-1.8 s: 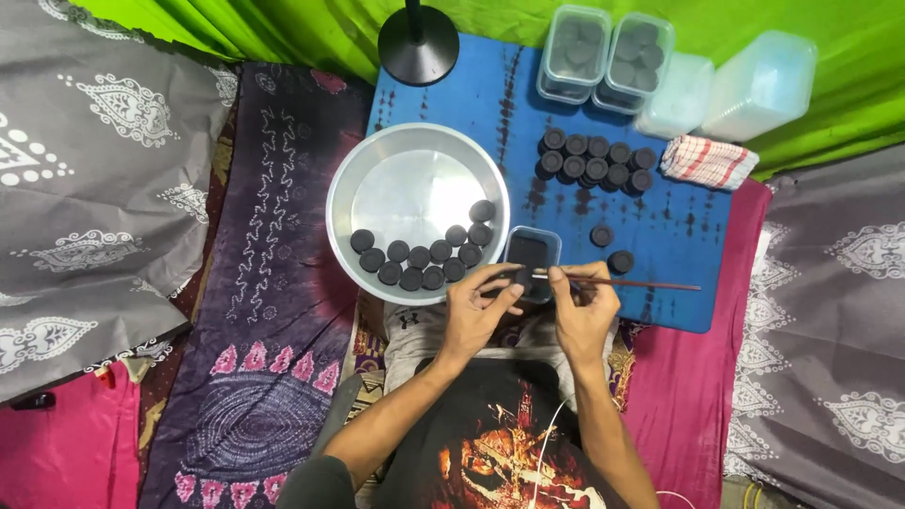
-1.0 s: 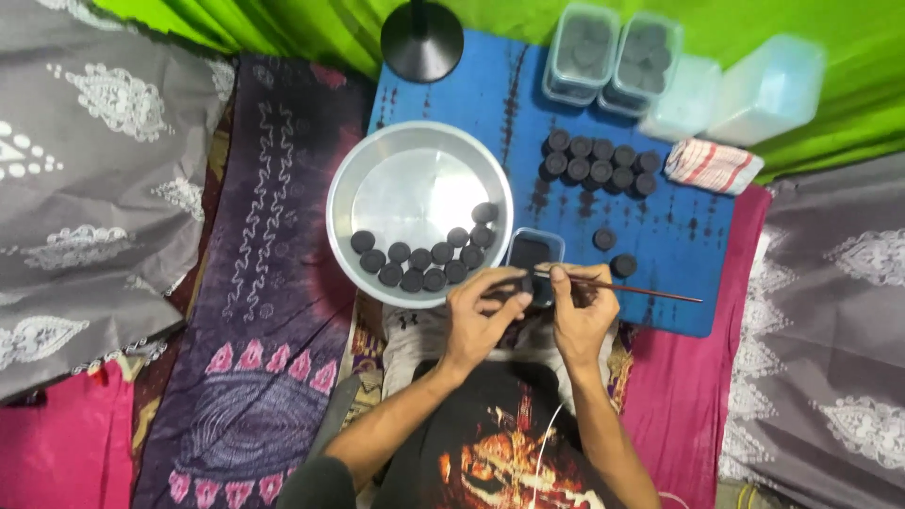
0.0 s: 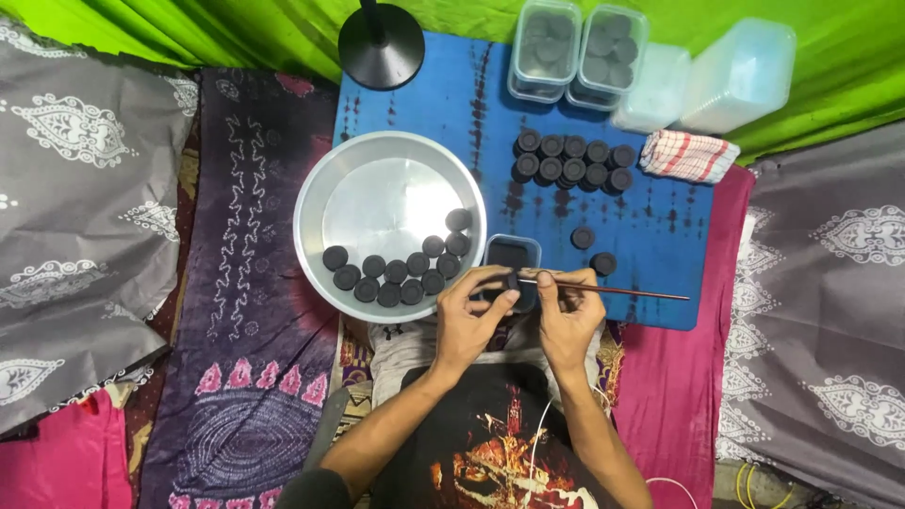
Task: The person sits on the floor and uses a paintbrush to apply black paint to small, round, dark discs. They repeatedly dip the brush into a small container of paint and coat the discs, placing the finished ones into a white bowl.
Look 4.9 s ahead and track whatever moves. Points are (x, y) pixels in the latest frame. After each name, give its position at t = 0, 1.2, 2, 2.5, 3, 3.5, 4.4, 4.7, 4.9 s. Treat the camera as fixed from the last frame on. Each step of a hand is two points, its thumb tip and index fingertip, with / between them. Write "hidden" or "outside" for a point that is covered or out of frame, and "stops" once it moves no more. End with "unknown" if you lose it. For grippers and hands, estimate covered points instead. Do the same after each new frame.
red-handled paintbrush: (601, 288) (610, 299) (597, 288) (592, 297) (572, 272) (581, 309) (606, 290) stops
right hand: (535, 266)/(543, 278) (544, 272)/(551, 285) (527, 268)/(538, 278) (524, 277)/(535, 286) (517, 291)/(514, 293) (521, 299)/(520, 292) (523, 283)/(530, 283) stops

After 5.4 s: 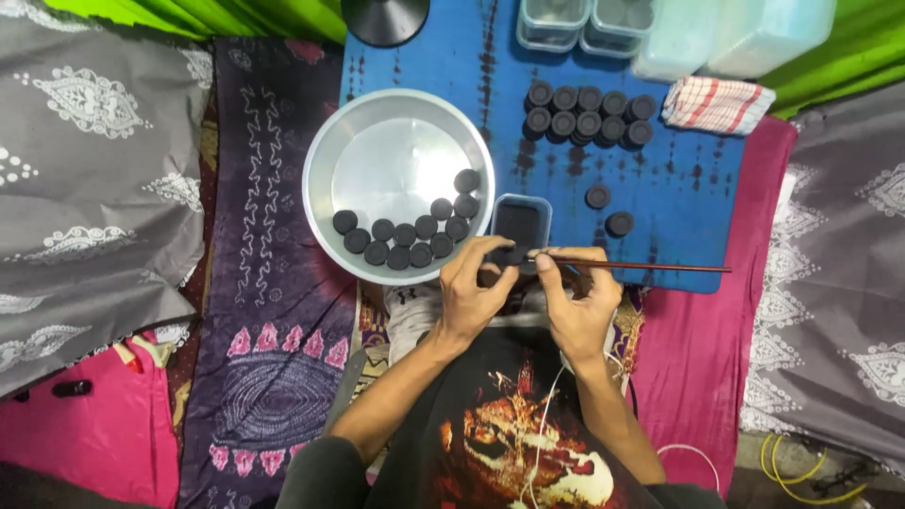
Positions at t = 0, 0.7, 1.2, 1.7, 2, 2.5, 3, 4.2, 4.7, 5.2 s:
red-handled paintbrush: (626, 264) (624, 248) (614, 245) (610, 244) (621, 250) (611, 268) (627, 259) (618, 255) (617, 260) (617, 265)

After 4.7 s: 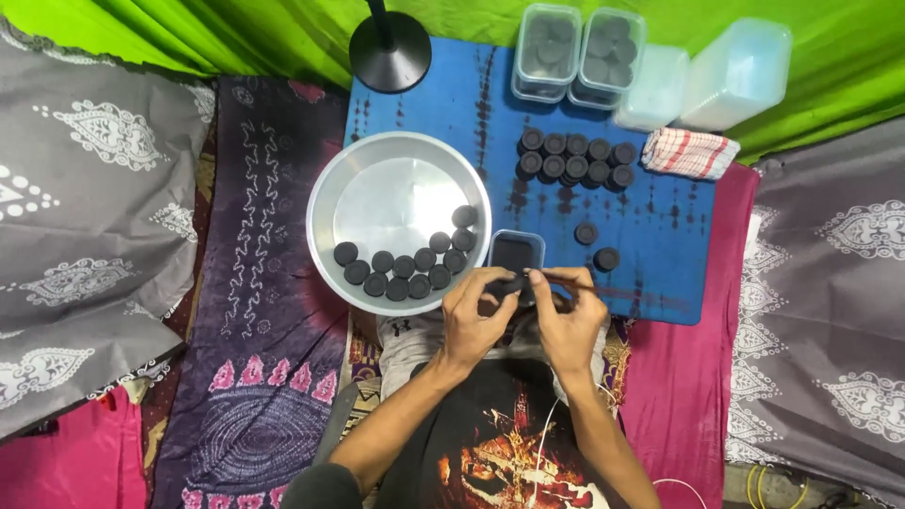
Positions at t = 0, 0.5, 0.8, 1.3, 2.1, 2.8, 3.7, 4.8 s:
red-handled paintbrush: (605, 290) (606, 294) (605, 298) (609, 298) (613, 263) (620, 274) (604, 295) (614, 274)
right hand: (533, 272)/(542, 276) (538, 276)/(547, 279) (532, 279)/(542, 284) (528, 278)/(538, 285) (559, 262)/(557, 270) (548, 263)/(558, 267) (531, 285)/(532, 279) (540, 281)/(560, 276)

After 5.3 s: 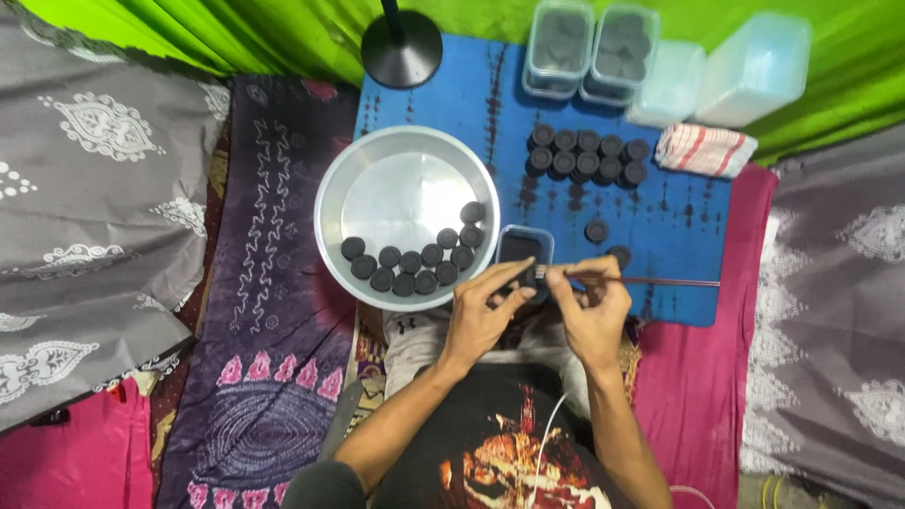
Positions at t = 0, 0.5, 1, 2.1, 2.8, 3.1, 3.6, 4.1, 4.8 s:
red-handled paintbrush: (625, 279) (622, 278) (618, 272) (615, 288) (621, 298) (627, 296) (628, 296) (624, 292) (621, 286)
left hand: (532, 287)/(532, 260) (531, 287)/(531, 260) (530, 287)/(533, 260) (527, 287)/(515, 262) (531, 287)/(515, 264) (520, 286)/(510, 266) (513, 284)/(511, 266) (512, 283)/(513, 266) (521, 290)/(517, 271)

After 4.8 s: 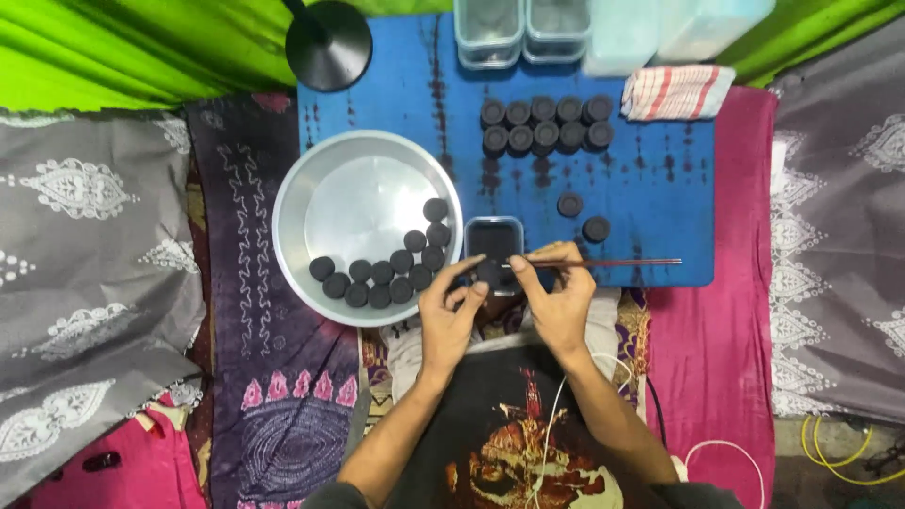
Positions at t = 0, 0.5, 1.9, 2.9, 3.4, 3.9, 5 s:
small black round disc: (489, 271) (496, 278) (489, 282) (469, 276) (472, 284) (474, 284) (480, 279)
left hand: (487, 282)/(482, 260) (500, 288)/(483, 263) (490, 293)/(479, 269) (481, 281)/(459, 268) (479, 291)/(460, 280) (484, 292)/(463, 279) (482, 290)/(469, 271)
right hand: (513, 260)/(530, 266) (507, 261)/(525, 265) (503, 261)/(522, 265) (495, 270)/(514, 276) (500, 282)/(520, 286) (506, 272)/(523, 276) (494, 265)/(516, 272)

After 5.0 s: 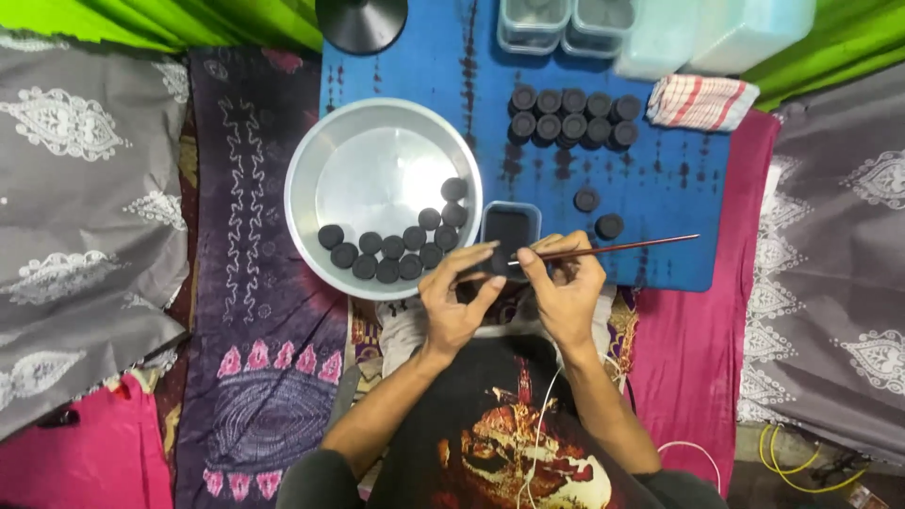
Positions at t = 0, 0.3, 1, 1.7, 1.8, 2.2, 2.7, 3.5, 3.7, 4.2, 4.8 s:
red-handled paintbrush: (601, 250) (599, 247) (606, 248) (600, 256) (598, 254) (598, 260) (604, 264) (617, 266) (612, 264) (607, 257) (600, 250)
left hand: (506, 273)/(494, 253) (509, 279)/(498, 262) (515, 277)/(506, 258) (509, 265)/(499, 245) (505, 266)/(495, 244) (501, 263)/(491, 241) (492, 264)/(489, 241) (495, 266)/(494, 247) (503, 269)/(498, 249) (503, 281)/(482, 235) (515, 283)/(491, 242)
right hand: (519, 250)/(540, 258) (522, 245)/(541, 254) (529, 243)/(548, 252) (523, 251)/(541, 261) (524, 252)/(542, 263) (520, 256)/(539, 265) (522, 254)/(543, 262) (537, 254)/(555, 263) (529, 255)/(550, 264) stops

